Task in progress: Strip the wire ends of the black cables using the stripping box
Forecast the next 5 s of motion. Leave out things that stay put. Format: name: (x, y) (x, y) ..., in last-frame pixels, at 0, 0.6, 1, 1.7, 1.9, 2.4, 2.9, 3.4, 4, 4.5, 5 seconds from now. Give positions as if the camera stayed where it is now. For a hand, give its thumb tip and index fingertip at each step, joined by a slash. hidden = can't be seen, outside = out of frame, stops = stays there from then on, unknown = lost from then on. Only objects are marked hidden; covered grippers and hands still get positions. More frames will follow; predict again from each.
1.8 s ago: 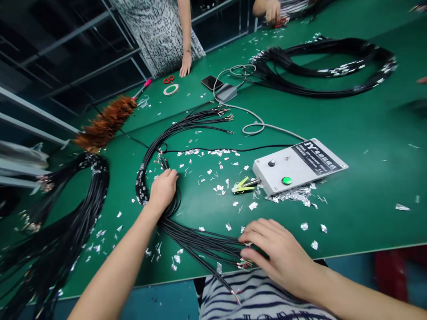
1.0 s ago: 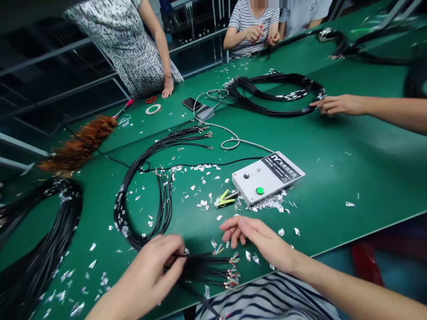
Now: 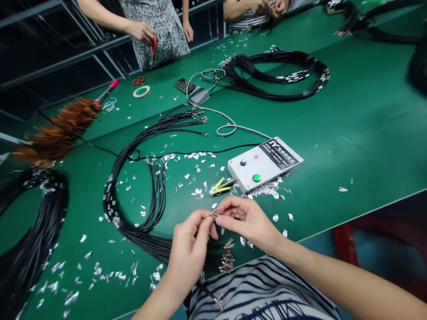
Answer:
black cable: (209, 218) (209, 216) (210, 218) (205, 200) (206, 196) (207, 197) (205, 197) (161, 177) hidden hidden hidden
black cable: hidden hidden hidden hidden hidden hidden hidden hidden (214, 234) (205, 221) (204, 222)
left hand: (211, 216)/(216, 227) (214, 210)/(211, 216) (213, 211)/(214, 218) (208, 193)/(205, 197) (209, 192)/(206, 196) (210, 190)/(207, 195) (208, 191)/(206, 194) (164, 175)/(165, 181) (213, 231)/(215, 233) (207, 222)/(211, 227) (212, 223)/(212, 218)
right hand: (212, 222)/(217, 215) (218, 216)/(222, 222) (219, 214)/(222, 218) (226, 180)/(227, 188) (226, 181)/(227, 187) (226, 183)/(225, 187) (272, 188)/(269, 195) (259, 211)/(254, 213) (224, 226)/(224, 233) (207, 219)/(210, 218) (205, 221)/(212, 224)

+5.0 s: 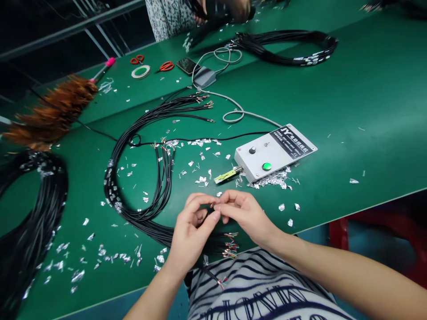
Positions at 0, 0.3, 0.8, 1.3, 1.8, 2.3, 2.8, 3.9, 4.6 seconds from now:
black cable: (211, 209) (214, 208) (216, 204) (211, 186) (212, 185) (212, 183) (210, 184) hidden hidden
left hand: (220, 209)/(219, 204) (215, 205)/(216, 210) (215, 200)/(217, 209) (215, 181)/(212, 187) (215, 179)/(214, 184) (213, 179)/(214, 185) (209, 180)/(210, 185) (193, 197)/(199, 193) (218, 209)/(220, 216)
right hand: (212, 207)/(219, 210) (222, 206)/(225, 213) (224, 197)/(231, 202) (233, 169)/(231, 175) (234, 169)/(234, 176) (240, 170)/(235, 169) (279, 176)/(275, 184) (236, 227)/(228, 229) (234, 223)/(224, 228)

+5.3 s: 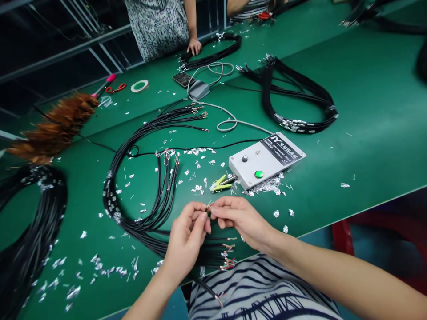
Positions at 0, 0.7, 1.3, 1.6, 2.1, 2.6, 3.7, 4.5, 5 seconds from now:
black cable: (206, 211) (214, 209) (207, 199) (206, 191) (207, 189) (208, 188) (181, 184) stops
black cable: hidden hidden hidden hidden hidden hidden hidden (204, 226) (212, 212)
left hand: (208, 211)/(210, 213) (210, 208)/(214, 212) (208, 197)/(210, 203) (207, 191)/(207, 196) (208, 188)/(208, 194) (208, 188)/(207, 193) (169, 180)/(165, 173) (207, 229)/(208, 237) (214, 214)/(216, 218)
right hand: (209, 210)/(213, 213) (221, 208)/(221, 211) (225, 188)/(224, 184) (226, 178)/(229, 184) (228, 178)/(228, 183) (256, 174)/(250, 175) (227, 240)/(224, 242) (236, 227)/(232, 227) (226, 209)/(219, 204)

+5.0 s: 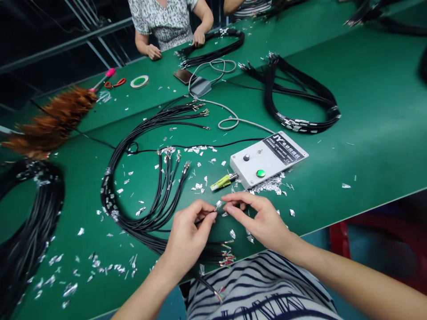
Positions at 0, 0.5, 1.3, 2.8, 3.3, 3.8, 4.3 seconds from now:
left hand: (215, 212)/(217, 217) (213, 208)/(215, 213) (214, 210)/(213, 215) (202, 204)/(203, 211) (202, 206)/(203, 210) (209, 201)/(208, 206) (207, 203)/(202, 209)
right hand: (227, 208)/(220, 202) (228, 216)/(217, 209) (214, 208)/(213, 207) (209, 210)/(211, 210) (205, 212)/(210, 219) (209, 213)/(214, 218) (205, 212)/(207, 210)

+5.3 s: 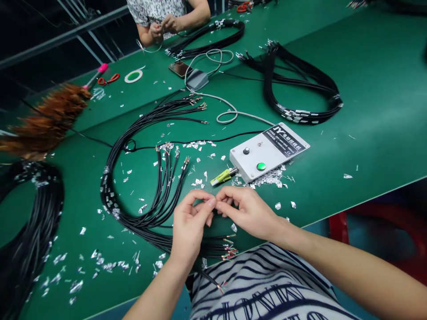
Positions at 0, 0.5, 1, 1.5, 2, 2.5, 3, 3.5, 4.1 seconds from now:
black cable: (212, 204) (211, 202) (211, 200) (206, 187) (208, 185) (208, 185) (207, 185) (158, 164) hidden
black cable: hidden hidden hidden hidden hidden hidden hidden (211, 239) (212, 209)
left hand: (216, 199)/(211, 201) (214, 197)/(210, 204) (212, 198)/(212, 203) (210, 184)/(206, 188) (211, 183)/(207, 186) (211, 182)/(207, 186) (208, 183)/(204, 187) (164, 164)/(159, 159) (213, 211)/(217, 219)
right hand: (215, 203)/(215, 211) (223, 199)/(224, 199) (226, 188)/(226, 191) (228, 170)/(228, 182) (229, 170)/(230, 178) (230, 174)/(228, 174) (271, 176)/(268, 184) (233, 238)/(231, 235) (225, 199)/(221, 206)

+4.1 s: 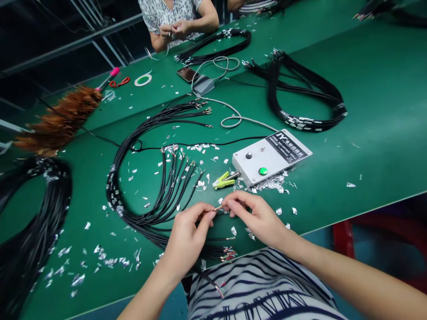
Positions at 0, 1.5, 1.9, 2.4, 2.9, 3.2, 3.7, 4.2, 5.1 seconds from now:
black cable: (213, 210) (213, 208) (208, 190) (210, 187) (210, 187) (209, 186) (170, 174) hidden hidden
black cable: hidden hidden (216, 238) (216, 238) (216, 238) (216, 238) (216, 238) (216, 219) (214, 211)
left hand: (215, 212)/(218, 220) (212, 204)/(213, 212) (209, 188)/(208, 194) (212, 185)/(210, 190) (211, 185)/(209, 190) (210, 185)/(208, 190) (177, 176)/(174, 171) (216, 220)/(224, 224) (215, 213)/(219, 222)
right hand: (226, 201)/(222, 208) (218, 203)/(222, 208) (229, 177)/(228, 179) (229, 175)/(230, 180) (247, 173)/(243, 172) (276, 177)/(266, 179) (236, 233)/(233, 235) (233, 202)/(227, 207) (217, 212)/(219, 212)

